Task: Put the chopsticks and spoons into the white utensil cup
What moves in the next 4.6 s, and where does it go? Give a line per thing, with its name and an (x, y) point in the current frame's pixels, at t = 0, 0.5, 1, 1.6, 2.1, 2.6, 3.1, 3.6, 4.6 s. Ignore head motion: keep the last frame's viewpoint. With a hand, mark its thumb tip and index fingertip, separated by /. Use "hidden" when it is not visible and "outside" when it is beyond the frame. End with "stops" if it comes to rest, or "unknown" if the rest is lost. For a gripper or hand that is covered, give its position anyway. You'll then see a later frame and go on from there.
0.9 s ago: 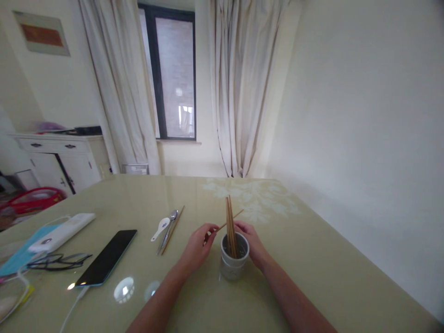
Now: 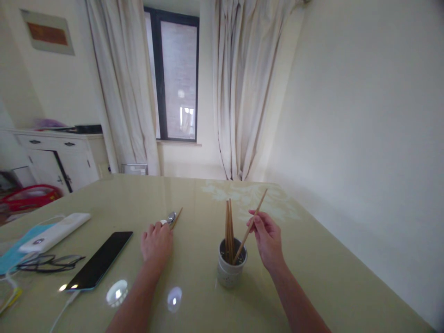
small metal spoon: (169, 228) (169, 228) (169, 228) (169, 228) (169, 228) (169, 228) (169, 228) (171, 226) (259, 228)
wooden chopstick: (250, 227) (239, 229) (235, 231) hidden hidden hidden hidden hidden hidden
wooden chopstick: (178, 217) (178, 217) (189, 220) (228, 225) (267, 221) (250, 226) (233, 231) hidden hidden
left hand: (168, 230)/(167, 231) (170, 230)/(169, 232) (183, 225)/(184, 229) (209, 238)/(216, 227) (203, 234)/(213, 225) (162, 227)/(159, 228) (164, 229)/(163, 231) (164, 228)/(163, 231) (190, 222)/(193, 221)
right hand: (255, 215)/(249, 212) (238, 223)/(236, 224) (234, 227)/(235, 230) (243, 225)/(241, 230) (274, 219)/(267, 221) (250, 220)/(248, 221) (237, 227)/(234, 229) (240, 223)/(238, 228) (272, 215)/(268, 214)

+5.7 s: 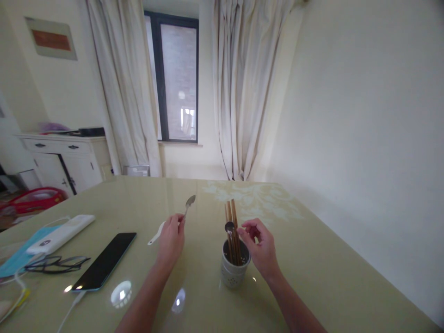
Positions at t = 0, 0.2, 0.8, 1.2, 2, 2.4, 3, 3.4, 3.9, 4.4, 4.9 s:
white ceramic spoon: (157, 234) (157, 234) (157, 234) (171, 227) (201, 230) (227, 239) (237, 252) (237, 255) stops
large metal spoon: (186, 211) (213, 222) (251, 229) (243, 234) (241, 235) (241, 234) (245, 235) stops
left hand: (182, 221)/(185, 222) (205, 229)/(208, 226) (186, 222)/(188, 217) (169, 232)/(170, 230) (193, 222)/(188, 220) (217, 232)/(216, 231) (234, 241)/(231, 246) (234, 249)/(232, 246) (214, 226)/(208, 242) (215, 230)/(200, 246) (215, 232)/(202, 247)
right hand: (240, 228)/(242, 229) (244, 232)/(241, 230) (260, 218)/(254, 224) (242, 225)/(240, 230) (240, 228)/(239, 229) (240, 229)/(241, 236) (239, 230)/(241, 237) (239, 232)/(241, 239) (253, 227)/(247, 236) (255, 226)/(252, 244) (254, 226)/(252, 244)

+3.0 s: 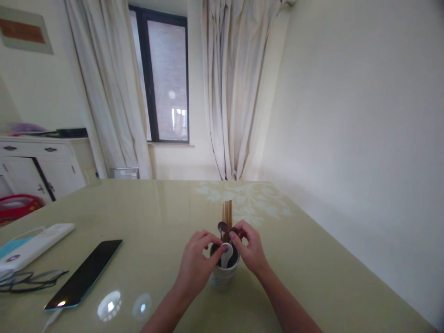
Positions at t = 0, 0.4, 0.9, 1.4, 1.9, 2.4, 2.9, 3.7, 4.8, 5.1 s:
white utensil cup: (224, 268) (224, 268) (224, 268) (224, 268) (224, 268) (224, 268) (224, 265) (223, 255) (259, 219) (260, 220)
left hand: (225, 241)/(222, 247) (225, 250)/(223, 247) (204, 228)/(199, 244) (206, 232)/(190, 249) (207, 233)/(193, 249) (203, 238)/(204, 230) (227, 291)/(222, 239) (229, 276)/(223, 237) (221, 261)/(212, 232) (219, 252)/(220, 250)
right hand: (230, 230)/(232, 237) (230, 232)/(233, 239) (244, 227)/(238, 236) (246, 225)/(244, 243) (245, 225)/(243, 243) (244, 228)/(239, 244) (240, 236)/(222, 237) (237, 249)/(219, 234) (255, 217)/(261, 210) (257, 216)/(269, 207)

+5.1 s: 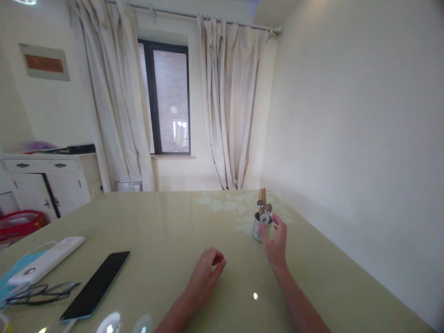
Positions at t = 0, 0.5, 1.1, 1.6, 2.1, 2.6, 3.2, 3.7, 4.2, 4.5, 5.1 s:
white utensil cup: (261, 228) (261, 228) (263, 226) (251, 233) (218, 250) (197, 243) (206, 253) (215, 264) stops
bunch of wooden chopsticks: (264, 202) (264, 202) (264, 202) (264, 202) (264, 202) (264, 202) (264, 202) (264, 202) (210, 227) (211, 224) (185, 191)
left hand: (223, 262)/(223, 261) (220, 278)/(234, 265) (213, 263)/(223, 250) (214, 262)/(221, 246) (220, 263)/(213, 234) (202, 252)/(196, 234) unknown
right hand: (259, 224)/(269, 216) (217, 261)/(210, 260) (253, 226)/(269, 218) (247, 232)/(260, 220) (216, 258)/(227, 230) (222, 250)/(230, 228) (219, 257)/(224, 232) (214, 268)/(216, 243) (207, 270)/(213, 246) stops

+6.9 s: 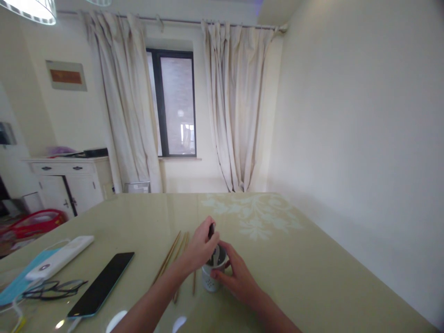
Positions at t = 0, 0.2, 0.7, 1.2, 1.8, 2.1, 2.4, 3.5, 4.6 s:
small metal spoon: (210, 239) (195, 232) (154, 245) (154, 249) (143, 263) (144, 262) (148, 263) (144, 265) (153, 269)
large metal spoon: (212, 234) (197, 234) (159, 254) (155, 258) (152, 241) (151, 242) (160, 245) (153, 255) (153, 255)
left hand: (217, 232)/(212, 234) (193, 209)/(187, 213) (170, 219)/(164, 219) (172, 217)/(174, 217) (175, 224)/(166, 232) (173, 227)/(163, 235) (172, 230)/(166, 234) (166, 234)/(161, 235) (171, 240)/(163, 238)

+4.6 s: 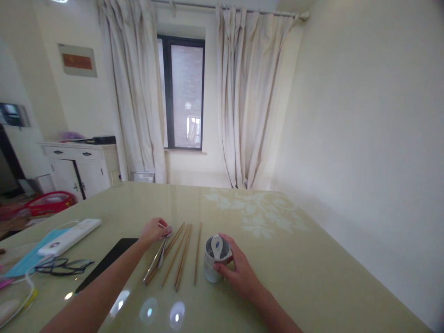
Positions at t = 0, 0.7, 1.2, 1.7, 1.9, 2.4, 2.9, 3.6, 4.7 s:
white utensil cup: (216, 260) (216, 260) (223, 248) stops
white ceramic spoon: (216, 246) (215, 247) (187, 235) (205, 251) (200, 250) (170, 237) (168, 241) (171, 233) (171, 233)
bunch of wooden chopsticks: (178, 255) (178, 255) (178, 255) (178, 255) (178, 255) (178, 255) (178, 255) (177, 248) (179, 240)
left hand: (174, 230)/(166, 227) (216, 238)/(218, 241) (196, 216)/(193, 220) (207, 236)/(206, 239) (202, 237)/(202, 239) (175, 225)/(174, 228) (172, 227)/(173, 227) (175, 252)/(169, 228) (179, 270)/(184, 258)
right hand: (215, 264)/(218, 236) (213, 266)/(218, 241) (220, 252)/(225, 236) (224, 248)/(230, 233) (223, 249)/(229, 233) (223, 249)/(229, 234) (223, 250)/(228, 234) (223, 250)/(227, 234) (221, 255)/(224, 236)

